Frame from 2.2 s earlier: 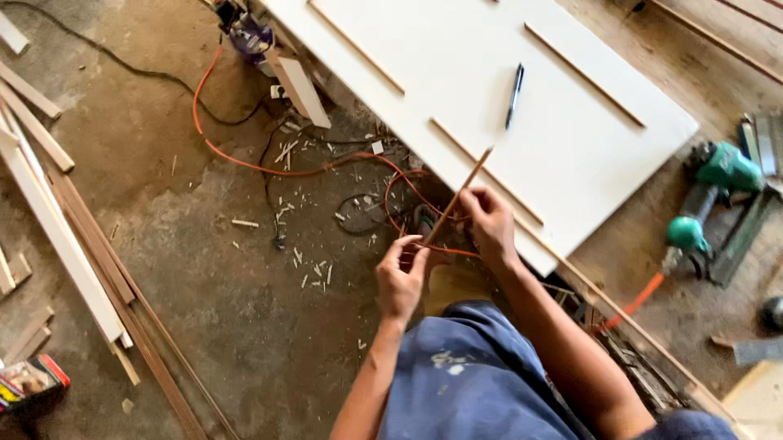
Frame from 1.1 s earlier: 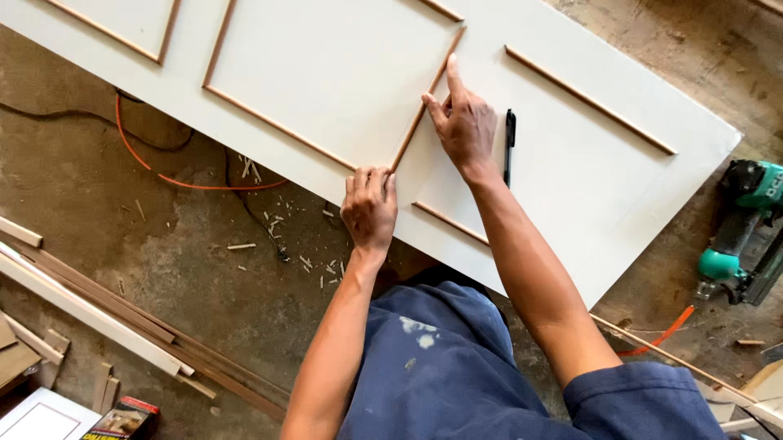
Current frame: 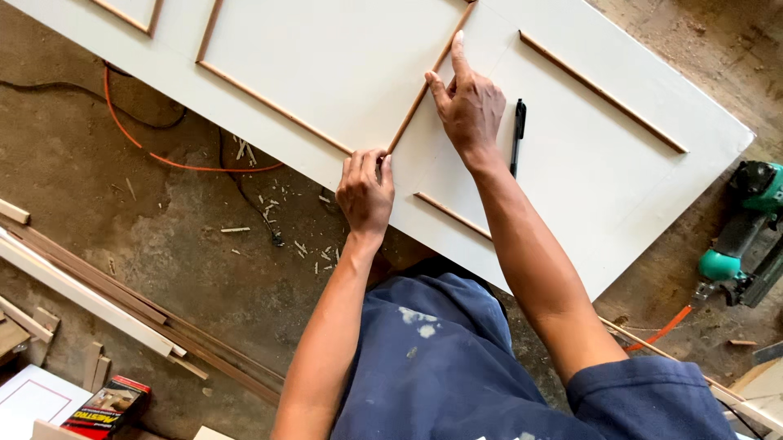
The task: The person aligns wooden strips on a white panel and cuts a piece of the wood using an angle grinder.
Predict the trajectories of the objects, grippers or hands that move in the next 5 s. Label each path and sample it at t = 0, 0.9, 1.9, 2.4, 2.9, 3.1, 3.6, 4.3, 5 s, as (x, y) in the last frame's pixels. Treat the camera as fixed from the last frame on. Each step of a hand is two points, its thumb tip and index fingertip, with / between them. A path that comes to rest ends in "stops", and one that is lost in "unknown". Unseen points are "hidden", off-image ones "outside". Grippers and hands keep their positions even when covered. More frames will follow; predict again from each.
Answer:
short thin wooden strip: (429, 79) (416, 99) (414, 104) (419, 98) (421, 92) (416, 99) stops
left hand: (388, 157)/(383, 154) (384, 169)/(368, 156) (386, 173)/(373, 163) (379, 168)/(375, 164) (378, 168)/(374, 165) (378, 170)/(367, 161) (378, 170)/(373, 165) (378, 166)/(375, 164) (382, 179)/(360, 160)

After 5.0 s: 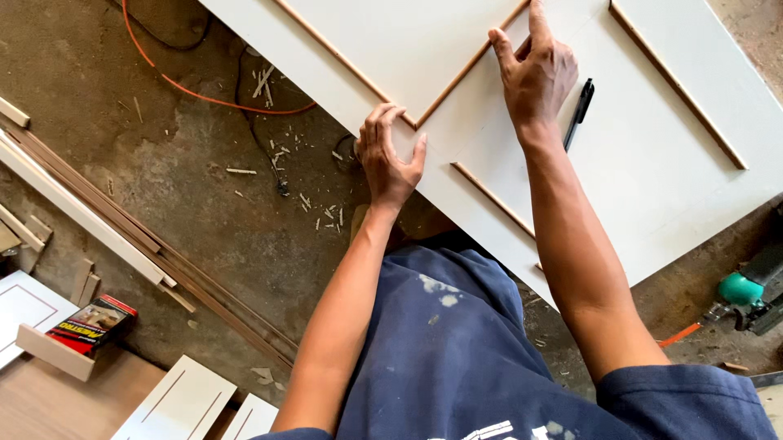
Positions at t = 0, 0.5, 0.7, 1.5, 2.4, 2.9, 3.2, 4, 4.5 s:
short thin wooden strip: (478, 56) (480, 54) (482, 52) (491, 45) stops
left hand: (422, 137)/(403, 112) (418, 132)/(407, 111) (416, 137)/(405, 107) (420, 128)/(408, 108) (412, 141)/(400, 106) (418, 131)/(408, 111) (421, 141)/(405, 115) (421, 129)/(417, 126) (416, 136)/(416, 127)

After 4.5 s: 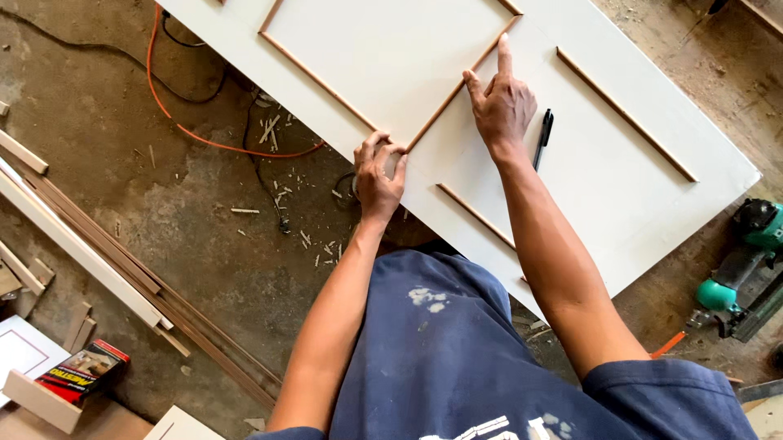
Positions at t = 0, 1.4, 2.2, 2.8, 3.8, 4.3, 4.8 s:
short thin wooden strip: (462, 83) (470, 89) (625, 226) (650, 244) (636, 250) stops
left hand: (403, 158)/(403, 150) (429, 153)/(423, 146) (526, 280)/(528, 255) (583, 306)/(591, 289) stops
right hand: (467, 71)/(507, 37) (445, 126)/(456, 130) (584, 249)/(618, 233) (609, 268)/(649, 247) (601, 261)/(649, 240) stops

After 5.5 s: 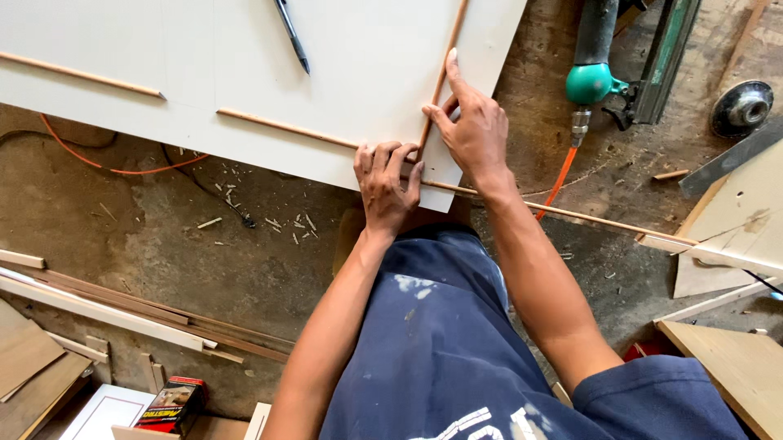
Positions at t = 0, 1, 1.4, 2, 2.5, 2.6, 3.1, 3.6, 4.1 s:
short thin wooden strip: (444, 70) (444, 72) (445, 72) (448, 65) (446, 72) (446, 72) (449, 64) (448, 64) (451, 55)
left hand: (419, 162)/(416, 148) (415, 162)/(418, 153) (413, 168)/(411, 150) (426, 160)/(419, 146) (421, 178)/(411, 155) (422, 171)/(414, 155) (423, 164)/(417, 164) (424, 164)/(418, 165) (340, 229)/(342, 223)

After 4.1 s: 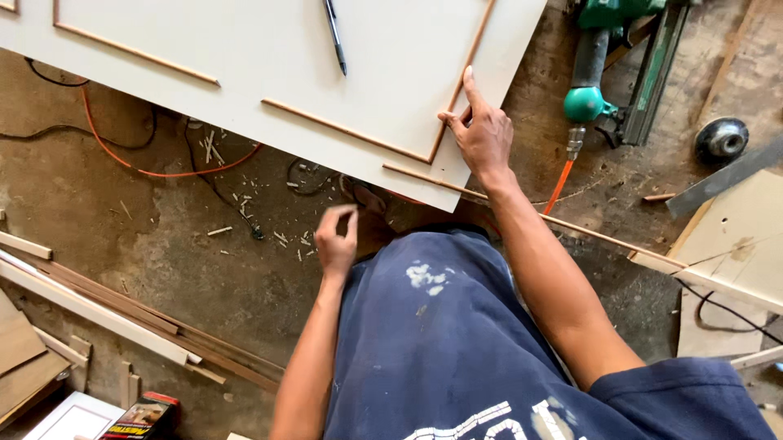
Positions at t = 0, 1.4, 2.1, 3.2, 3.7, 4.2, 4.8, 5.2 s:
long thin wooden strip: (533, 214) (525, 217) (460, 224) (548, 272) (490, 304) (382, 278) (195, 231) (184, 210)
left hand: (353, 214)/(355, 209) (478, 214)/(490, 193) (406, 217)/(409, 212) (501, 274)/(502, 262) (498, 281)/(502, 286) (381, 268)/(393, 266) (207, 212)/(219, 214) (199, 196)/(211, 199)
right hand: (440, 114)/(468, 69) (472, 282)/(474, 274) (632, 284)/(620, 275) (648, 227)/(639, 227) (602, 240)/(598, 241) (552, 189)/(548, 187) (316, 214)/(321, 220) (319, 98)/(343, 71)

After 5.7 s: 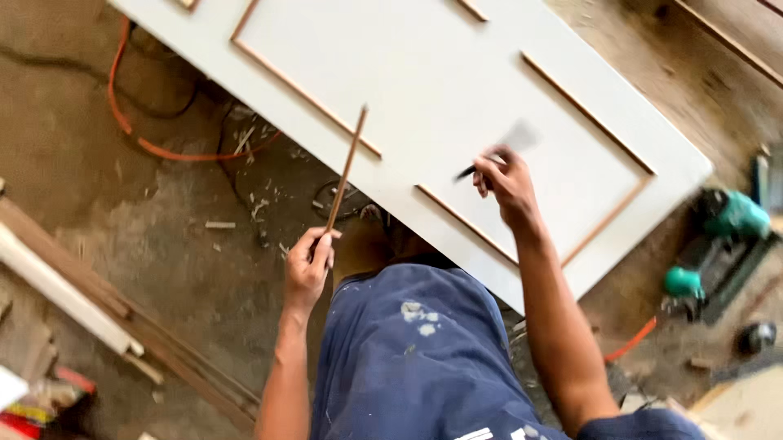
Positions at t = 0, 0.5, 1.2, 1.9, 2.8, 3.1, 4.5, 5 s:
long thin wooden strip: (323, 248) (372, 213) (266, 39) (518, 73) (488, 10) (492, 9) (484, 35) (551, 9)
black pen: (489, 158) (488, 142) (516, 78) (549, 54) (511, 21) (514, 18) (511, 58) (586, 226)
left hand: (327, 237)/(339, 236) (378, 208)/(389, 207) (271, 48)/(297, 45) (404, 168)/(392, 141) (432, 164)/(404, 131) (437, 162)/(409, 128) (406, 141)/(397, 145) (420, 200)/(422, 188)
right hand: (476, 160)/(480, 157) (465, 136)/(465, 121) (476, 84)/(482, 47) (521, 70)/(525, 66) (492, 24)/(493, 14) (488, 33)/(497, 3) (500, 60)/(506, 53) (579, 222)/(589, 207)

